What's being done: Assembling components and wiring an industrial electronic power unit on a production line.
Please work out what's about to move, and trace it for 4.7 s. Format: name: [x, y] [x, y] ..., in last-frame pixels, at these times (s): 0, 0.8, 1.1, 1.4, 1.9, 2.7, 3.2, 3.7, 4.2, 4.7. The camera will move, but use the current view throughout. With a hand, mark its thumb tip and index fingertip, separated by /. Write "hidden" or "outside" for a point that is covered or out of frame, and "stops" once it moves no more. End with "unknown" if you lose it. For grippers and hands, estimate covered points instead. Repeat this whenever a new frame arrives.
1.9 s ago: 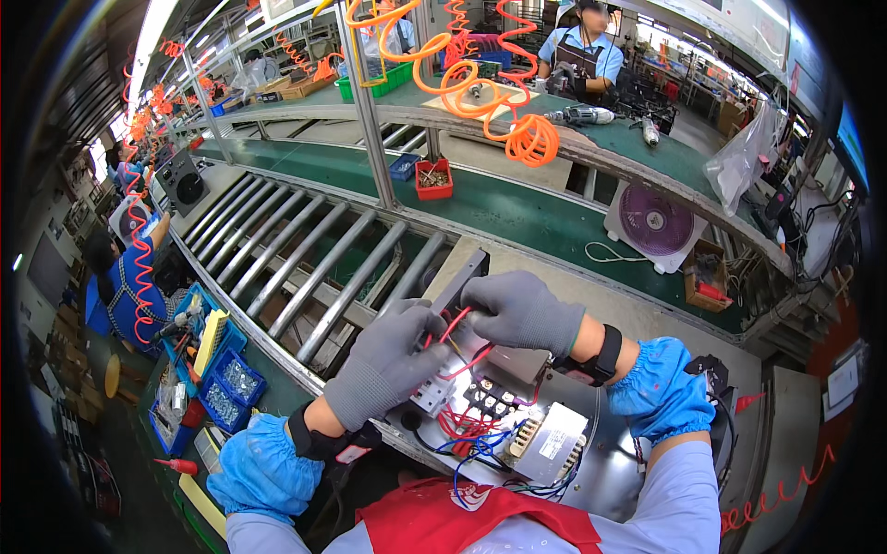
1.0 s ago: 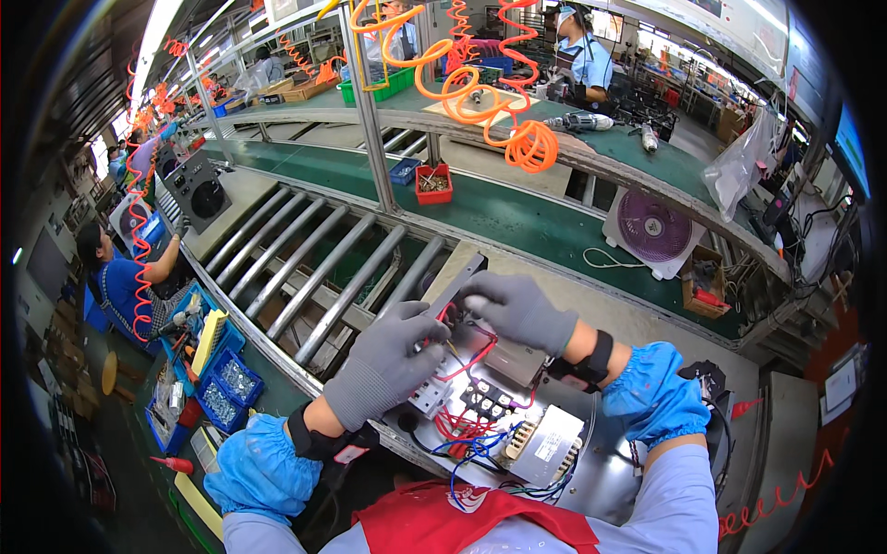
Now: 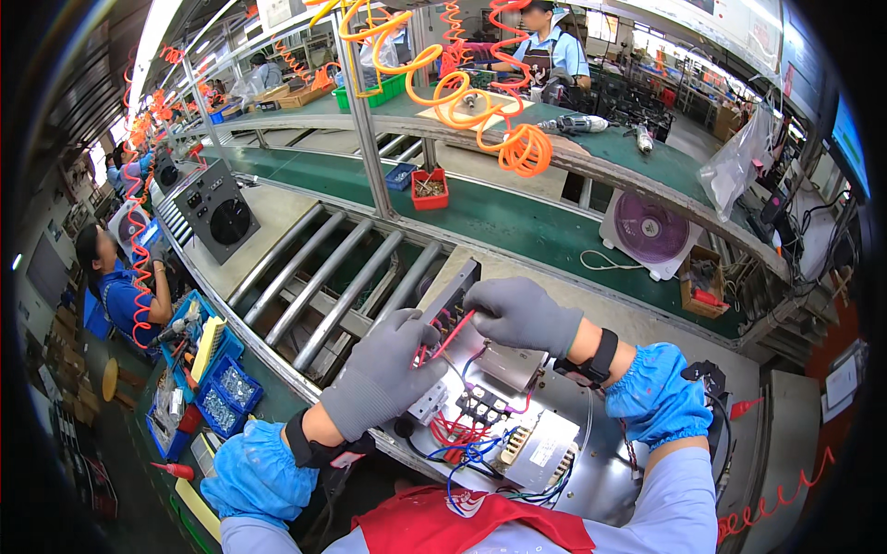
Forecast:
red wires: [448, 334] [438, 331] [444, 342] [472, 337] [529, 336] [481, 346] [433, 355] stops
small metal washers: hidden hidden hidden hidden hidden [318, 351] [360, 313] [367, 338] [369, 336] [393, 320]
left hand: [443, 372]/[431, 339] [438, 360]/[428, 315] [362, 349]/[365, 334] [279, 408]/[280, 408] [248, 385]/[250, 384] [311, 357]/[319, 345] [357, 317]/[366, 311] [366, 336]/[368, 332] [369, 339]/[369, 333] [388, 325]/[393, 317]
right hand: [480, 319]/[471, 305] [465, 309]/[469, 294] [480, 317]/[483, 302] [489, 328]/[493, 318] [521, 325]/[516, 306] [336, 388]/[351, 368] [473, 306]/[473, 308] [465, 315]/[465, 311] [457, 308]/[464, 312] [432, 357]/[433, 336]

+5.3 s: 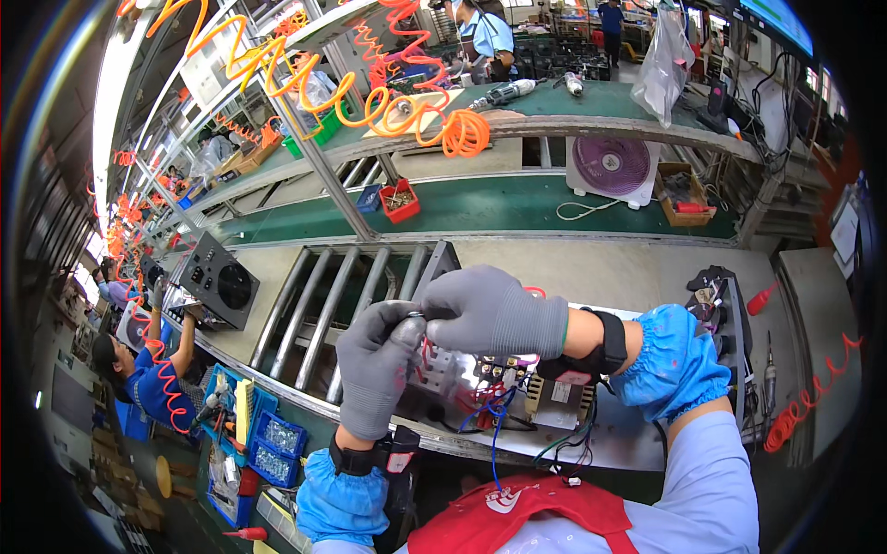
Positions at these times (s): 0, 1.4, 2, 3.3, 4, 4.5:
small metal washers: [416, 314] hidden [364, 337] [368, 340] hidden hidden
left hand: [413, 323]/[414, 312] [363, 329]/[366, 327] [364, 339]/[362, 335] [369, 343]/[368, 339] [366, 421]/[369, 416] [259, 443]/[261, 440]
right hand: [437, 326]/[440, 316] [445, 311]/[452, 307] [465, 340]/[482, 313] [468, 301]/[481, 293] [500, 274]/[495, 267] [520, 232]/[526, 236]

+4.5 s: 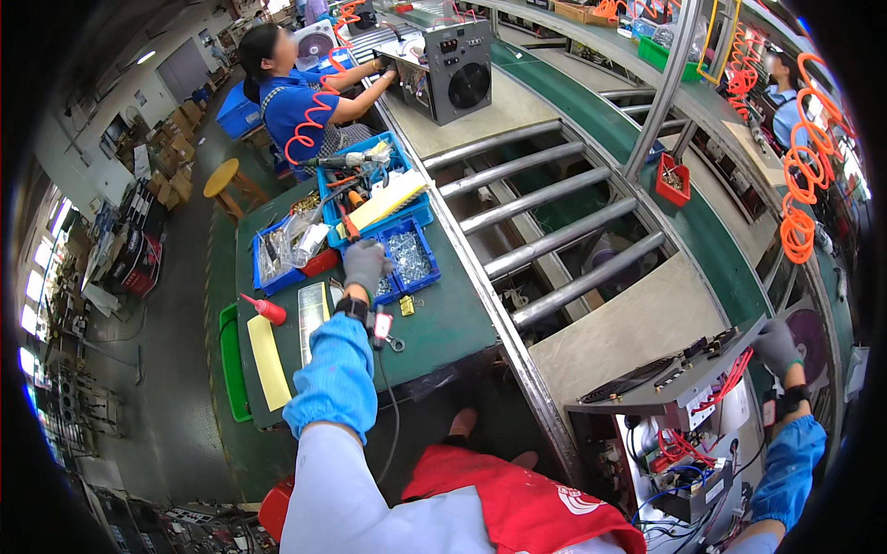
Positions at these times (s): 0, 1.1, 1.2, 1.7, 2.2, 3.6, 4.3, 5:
small silver fastener: hidden [610, 312] [679, 371] [735, 420] [739, 420] hidden hidden hidden
left hand: [380, 247]/[384, 244] [598, 321]/[603, 311] [669, 381]/[674, 366] [716, 430]/[725, 411] [723, 424]/[742, 410] [701, 371]/[702, 340] [700, 368]/[701, 344] [692, 366]/[691, 343]
right hand: [754, 339]/[753, 346] [720, 435]/[706, 423] [703, 431]/[691, 423] [742, 444]/[740, 428] [745, 433]/[729, 420] [709, 356]/[706, 342] [711, 348]/[709, 345] [711, 346]/[706, 343]

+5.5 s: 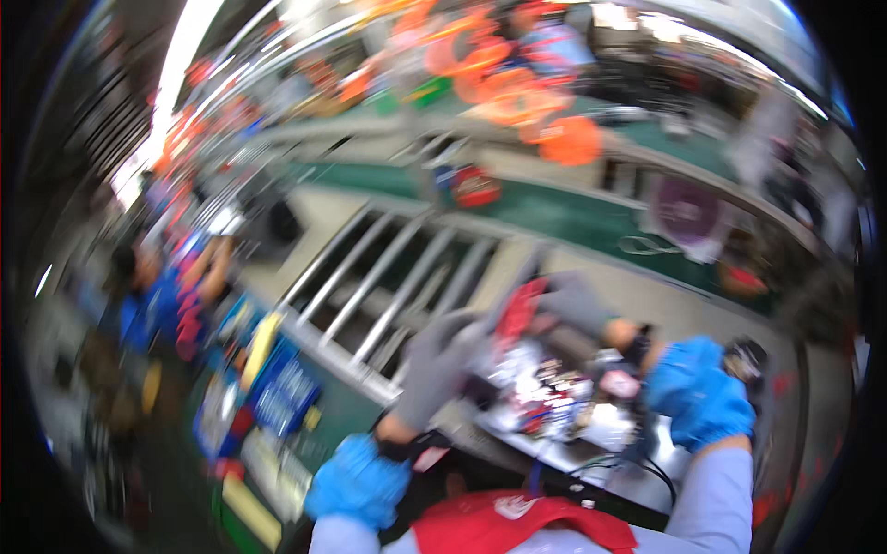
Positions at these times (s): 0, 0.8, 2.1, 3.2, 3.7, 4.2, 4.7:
left hand: [473, 334]/[475, 321] [285, 411]/[283, 409] [323, 307]/[336, 295] [438, 270]/[449, 263] [442, 268]/[449, 262] stops
right hand: [531, 304]/[529, 303] [562, 285]/[557, 288] [510, 289]/[513, 289] [538, 289]/[539, 283] [521, 286]/[525, 285] stops

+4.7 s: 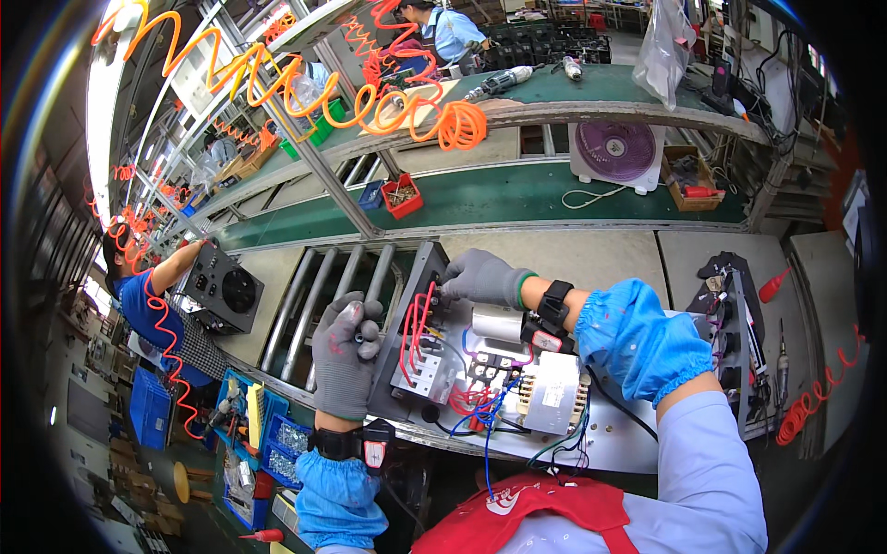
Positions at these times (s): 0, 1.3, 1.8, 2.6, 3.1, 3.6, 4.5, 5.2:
small metal nuts: [359, 338] [362, 337] [362, 337] [403, 311] hidden hidden hidden hidden
left hand: [354, 306]/[356, 296] [357, 306]/[359, 294] [357, 305]/[358, 297] [394, 319]/[403, 300] [354, 325]/[357, 323] [361, 331]/[367, 329] [383, 370]/[389, 352] [346, 436]/[347, 441]
right hand: [445, 293]/[451, 287] [446, 289]/[455, 287] [446, 288]/[454, 289] [411, 311]/[415, 315] [442, 299]/[452, 293] [439, 313]/[452, 308] [430, 306]/[439, 304] [453, 293]/[458, 299]

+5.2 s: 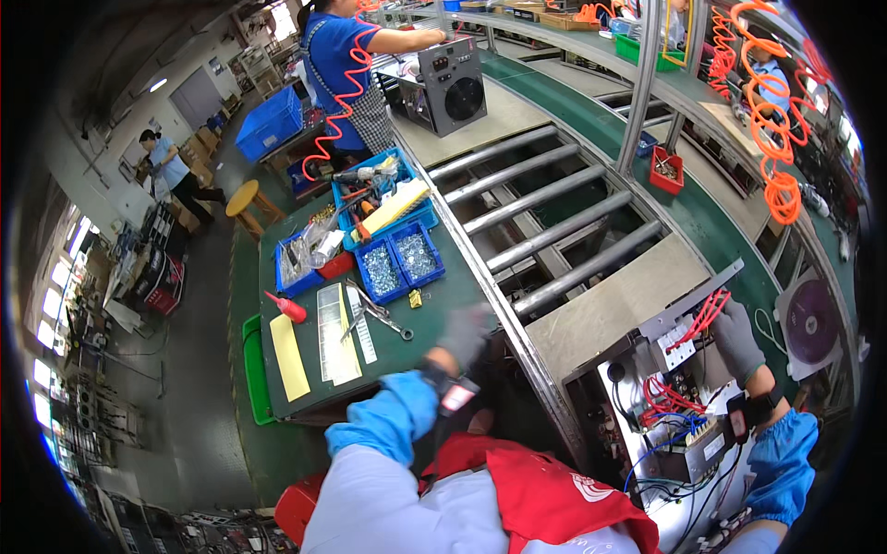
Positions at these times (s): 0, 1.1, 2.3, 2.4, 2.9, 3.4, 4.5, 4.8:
silver pneumatic screwdriver: [816, 203] [816, 203] [816, 203] [816, 203] [816, 203] [816, 203] [807, 283] [804, 293]
left hand: [489, 308]/[485, 313] [673, 298]/[670, 285] [662, 297]/[660, 287] [663, 297]/[659, 287] [657, 296]/[659, 289] [649, 308]/[650, 294] [663, 324]/[671, 303] [662, 318]/[670, 299]
right hand: [709, 309]/[703, 315] [689, 304]/[686, 311] [684, 304]/[682, 307] [685, 296]/[681, 306] [689, 305]/[685, 310] [721, 298]/[712, 293] [808, 283]/[807, 289] [807, 278]/[803, 284]

